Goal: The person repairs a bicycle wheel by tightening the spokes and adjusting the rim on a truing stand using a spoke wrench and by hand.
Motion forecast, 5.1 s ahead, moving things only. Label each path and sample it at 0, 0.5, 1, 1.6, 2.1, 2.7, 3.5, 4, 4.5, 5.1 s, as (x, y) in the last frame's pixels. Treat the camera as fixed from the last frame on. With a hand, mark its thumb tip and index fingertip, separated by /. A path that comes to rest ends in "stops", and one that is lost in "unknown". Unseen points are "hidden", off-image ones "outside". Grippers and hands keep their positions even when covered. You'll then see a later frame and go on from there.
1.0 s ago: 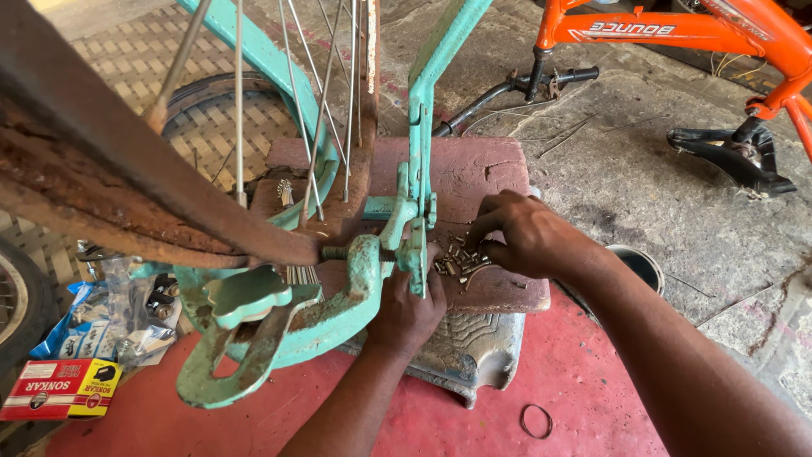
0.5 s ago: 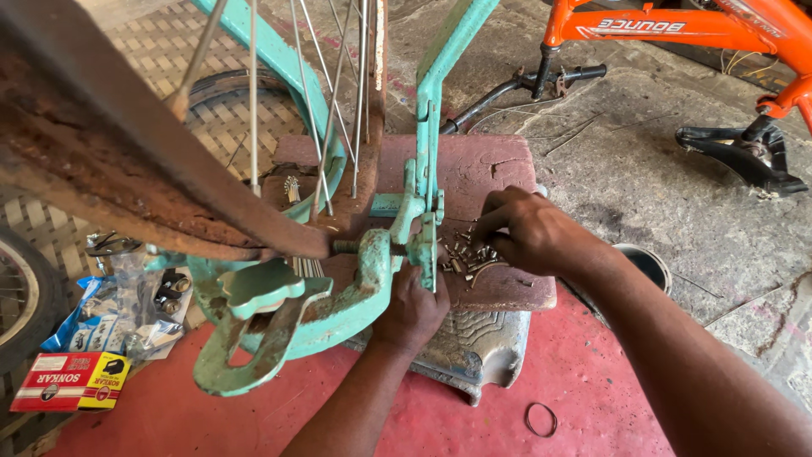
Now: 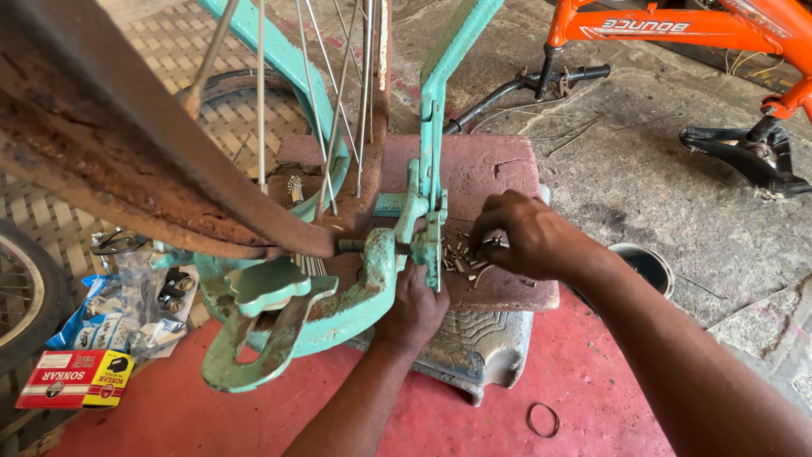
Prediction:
rusty spoked bicycle wheel rim: (235, 146) (235, 146) (235, 146) (235, 146) (235, 146) (235, 146) (235, 146) (235, 146) (235, 146) outside
left hand: (433, 274)/(429, 251) (431, 276)/(426, 259) (431, 267)/(431, 248) (430, 273)/(435, 255) (442, 260)/(437, 254) (669, 218)/(735, 231) unknown
right hand: (479, 250)/(475, 247) (492, 230)/(486, 224) (514, 230)/(509, 223) (503, 240)/(501, 231) (505, 242)/(499, 236) outside/(736, 181) unknown

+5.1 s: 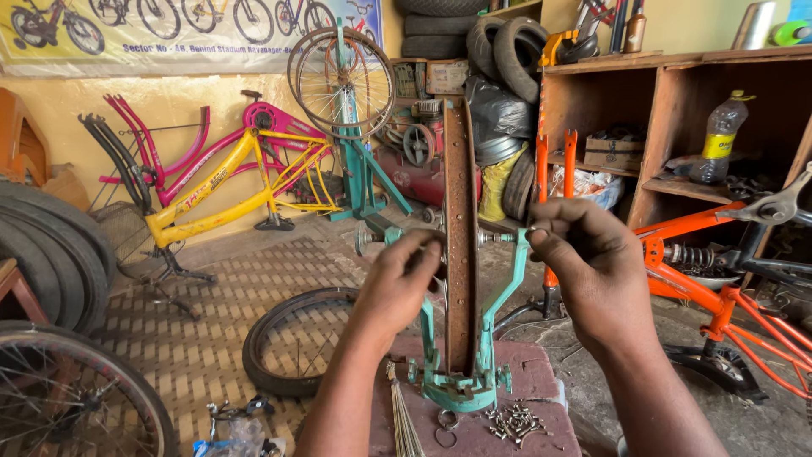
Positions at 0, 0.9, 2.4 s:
small metal spoke nipple: (530, 230) (517, 254) (514, 250)
left hand: (438, 243)/(441, 239) (451, 253)/(460, 233) (439, 237)/(452, 230)
right hand: (537, 236)/(539, 220) (527, 261)/(523, 254) (523, 261)/(522, 255)

